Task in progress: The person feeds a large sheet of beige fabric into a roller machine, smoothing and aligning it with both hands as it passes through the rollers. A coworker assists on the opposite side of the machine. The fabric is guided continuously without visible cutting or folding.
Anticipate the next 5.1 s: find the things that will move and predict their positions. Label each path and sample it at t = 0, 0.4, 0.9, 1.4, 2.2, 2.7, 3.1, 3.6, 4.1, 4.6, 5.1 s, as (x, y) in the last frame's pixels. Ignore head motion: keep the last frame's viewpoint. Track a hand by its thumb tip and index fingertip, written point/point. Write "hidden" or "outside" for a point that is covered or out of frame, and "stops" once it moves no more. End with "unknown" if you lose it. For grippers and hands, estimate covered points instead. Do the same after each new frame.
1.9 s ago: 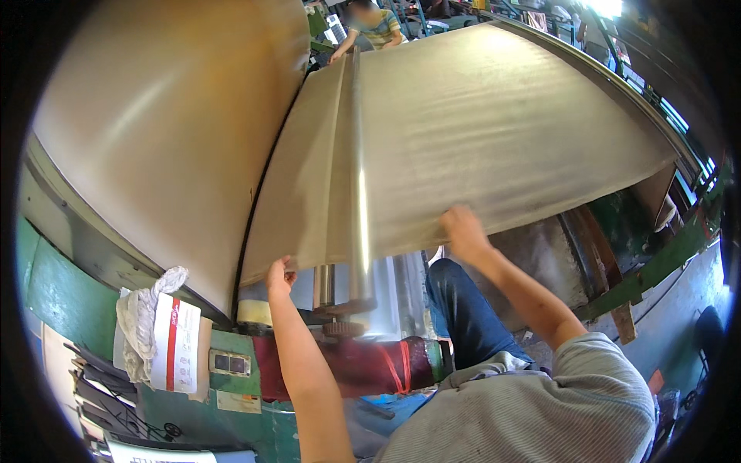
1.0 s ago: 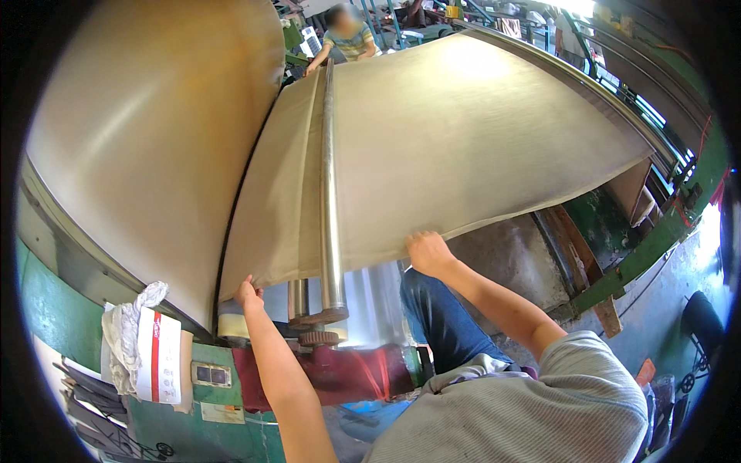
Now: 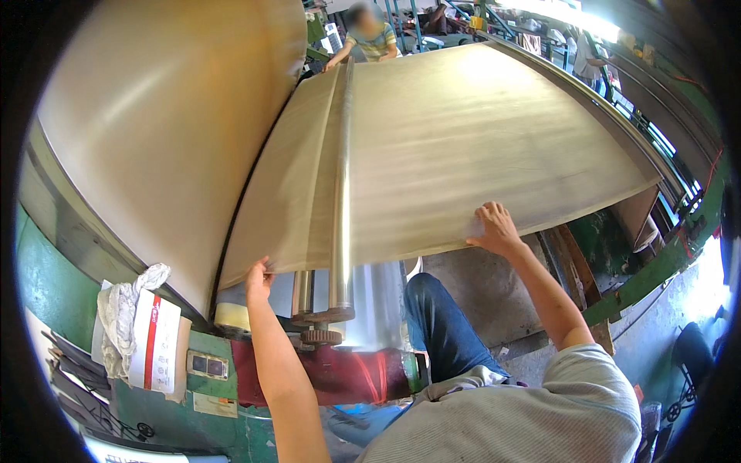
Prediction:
large beige fabric sheet: (419, 160) (430, 146) (429, 155) (430, 156) (424, 149) (429, 153) (426, 153) (429, 156) (442, 149) (458, 159) (454, 159)
right hand: (475, 239)/(480, 212) (508, 215)/(506, 214) (466, 251)/(466, 248) (426, 264)/(423, 258) (459, 231)/(454, 220) (463, 245)/(461, 243) (427, 256)/(424, 252) (388, 265)/(385, 259) (479, 228)/(480, 224) (430, 252)/(431, 248) (390, 260)/(392, 255)

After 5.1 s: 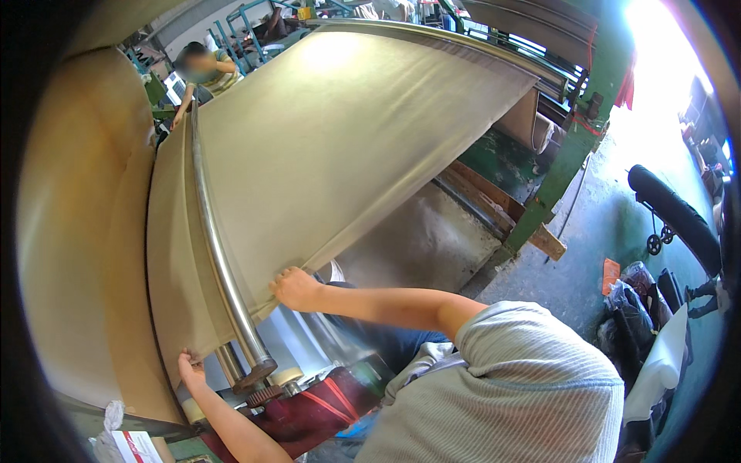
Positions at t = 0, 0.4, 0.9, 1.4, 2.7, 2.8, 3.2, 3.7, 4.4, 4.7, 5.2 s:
large beige fabric sheet: (301, 164) (304, 168) (293, 165) (296, 161) (289, 169) (284, 172) (288, 172) (288, 174) (282, 170) (304, 165) (304, 166)
left hand: (182, 353)/(183, 347) (184, 354)/(184, 346) (177, 360)/(176, 354) (183, 357)/(182, 350) (180, 365)/(177, 358) (179, 373)/(176, 366) (178, 371)/(175, 363) (181, 366)/(178, 358) (175, 368)/(174, 361) (182, 359)/(180, 348) (181, 355)/(180, 347)
right hand: (284, 295)/(283, 289) (274, 312)/(269, 308) (339, 236)/(340, 233) (312, 274)/(312, 270) (339, 240)/(340, 237) (329, 252)/(330, 249) (304, 279)/(303, 273) (272, 304)/(270, 298) (337, 236)/(338, 235) (319, 259)/(320, 255) (289, 286)/(289, 282)

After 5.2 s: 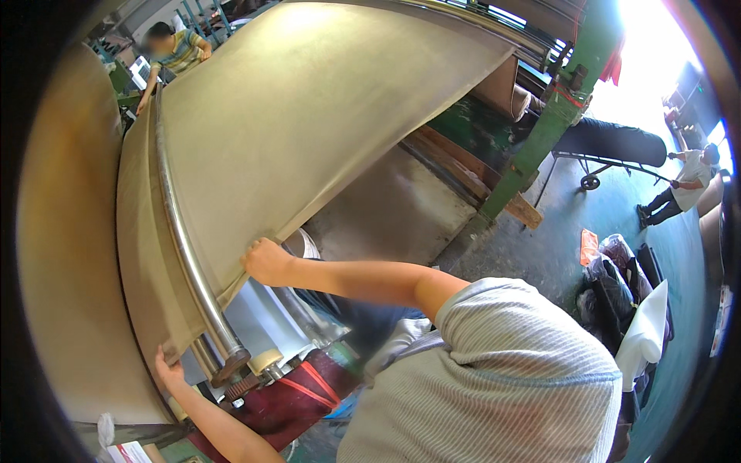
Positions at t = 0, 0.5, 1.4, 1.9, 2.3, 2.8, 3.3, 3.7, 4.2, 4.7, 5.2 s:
large beige fabric sheet: (266, 139) (257, 127) (259, 137) (258, 119) (272, 129) (265, 138) (256, 134) (265, 135) (262, 143) stops
left hand: (160, 352)/(158, 344) (159, 353)/(156, 343) (162, 353)/(158, 343) (160, 353)/(158, 344) (163, 347)/(159, 337) (160, 349)/(156, 341) (157, 361)/(153, 353) (160, 356)/(156, 347) (162, 357)/(156, 347) (159, 365)/(154, 356) (158, 370)/(154, 364)
right hand: (256, 268)/(255, 264) (287, 196)/(284, 189) (246, 274)/(243, 269) (299, 174)/(300, 171) (286, 225)/(287, 220) (249, 265)/(248, 259) (292, 199)/(295, 197) (274, 234)/(275, 229) (248, 260)/(244, 255) (286, 222)/(286, 218) (255, 268)/(254, 262)

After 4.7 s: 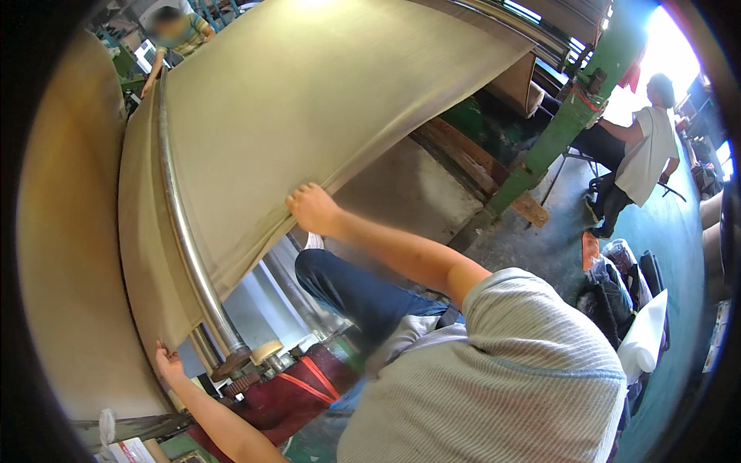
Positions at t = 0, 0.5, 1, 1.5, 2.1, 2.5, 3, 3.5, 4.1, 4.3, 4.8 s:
large beige fabric sheet: (272, 122) (274, 127) (279, 121) (274, 123) (255, 128) (225, 158) (224, 167) (218, 166) (208, 157) (206, 162) (226, 151)
left hand: (160, 347)/(155, 338) (159, 352)/(155, 345) (161, 346)/(158, 338) (162, 349)/(159, 341) (165, 334)/(167, 330) (170, 328)/(169, 327) (171, 328)/(169, 328) (171, 340)/(169, 339) (170, 329)/(171, 326) (171, 335)/(169, 331) (169, 346)/(167, 345)
right hand: (296, 210)/(297, 207) (262, 256)/(261, 250) (261, 243)/(257, 236) (296, 228)/(296, 223) (258, 262)/(256, 256) (256, 276)/(246, 273) (308, 199)/(302, 201) (266, 246)/(264, 246) (245, 266)/(238, 264) (295, 204)/(281, 194) (312, 221)/(310, 221)

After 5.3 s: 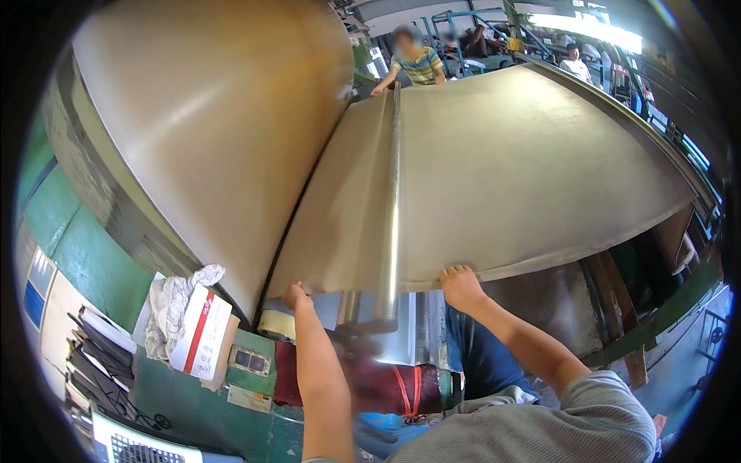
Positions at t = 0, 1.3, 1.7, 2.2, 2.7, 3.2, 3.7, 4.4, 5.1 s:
large beige fabric sheet: (463, 179) (460, 191) (468, 186) (461, 187) (486, 170) (495, 185) (493, 182) (496, 176) (512, 177)
left hand: (294, 286)/(296, 281) (297, 282)/(296, 282) (311, 276)/(309, 276) (301, 283)/(301, 280) (302, 279)/(305, 272) (300, 278)/(302, 270) (300, 277)/(303, 271) (285, 283)/(288, 276) (300, 282)/(297, 271)
right hand: (448, 282)/(448, 280) (481, 290)/(480, 289) (457, 289)/(457, 287) (421, 295)/(419, 291) (545, 240)/(545, 239) (507, 278)/(509, 276) (467, 283)/(468, 278) (462, 270)/(461, 263) (492, 285)/(495, 283)

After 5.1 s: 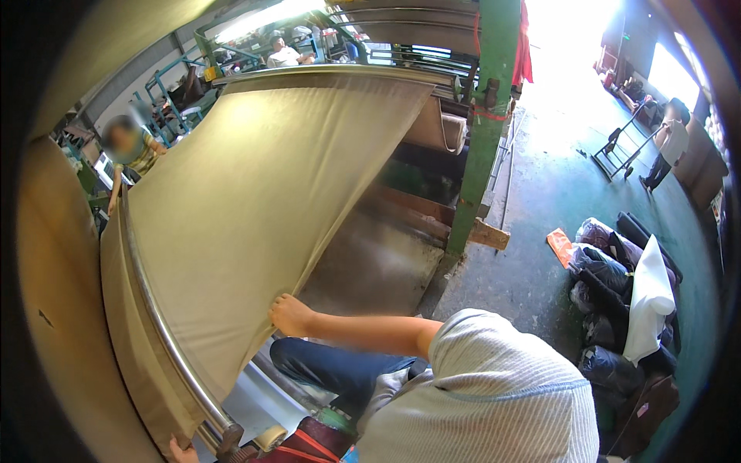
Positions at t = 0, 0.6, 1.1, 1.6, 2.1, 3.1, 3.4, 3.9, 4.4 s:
large beige fabric sheet: (232, 214) (223, 230) (210, 240) (211, 237) (204, 253) (184, 272) (187, 279) stops
left hand: (180, 437)/(171, 431) (178, 439)/(172, 428) (176, 447)/(172, 440) (178, 446)/(174, 440) (178, 451)/(174, 446) (177, 428)/(176, 423) (179, 447)/(176, 441) (181, 442)/(176, 436) (180, 434)/(179, 429)
right hand: (279, 322)/(280, 318) (250, 356)/(249, 350) (233, 375)/(228, 372) (278, 288)/(278, 284) (259, 339)/(257, 335) (274, 275)/(267, 269) (287, 285)/(285, 286) (271, 329)/(267, 327) (245, 358)/(241, 356)

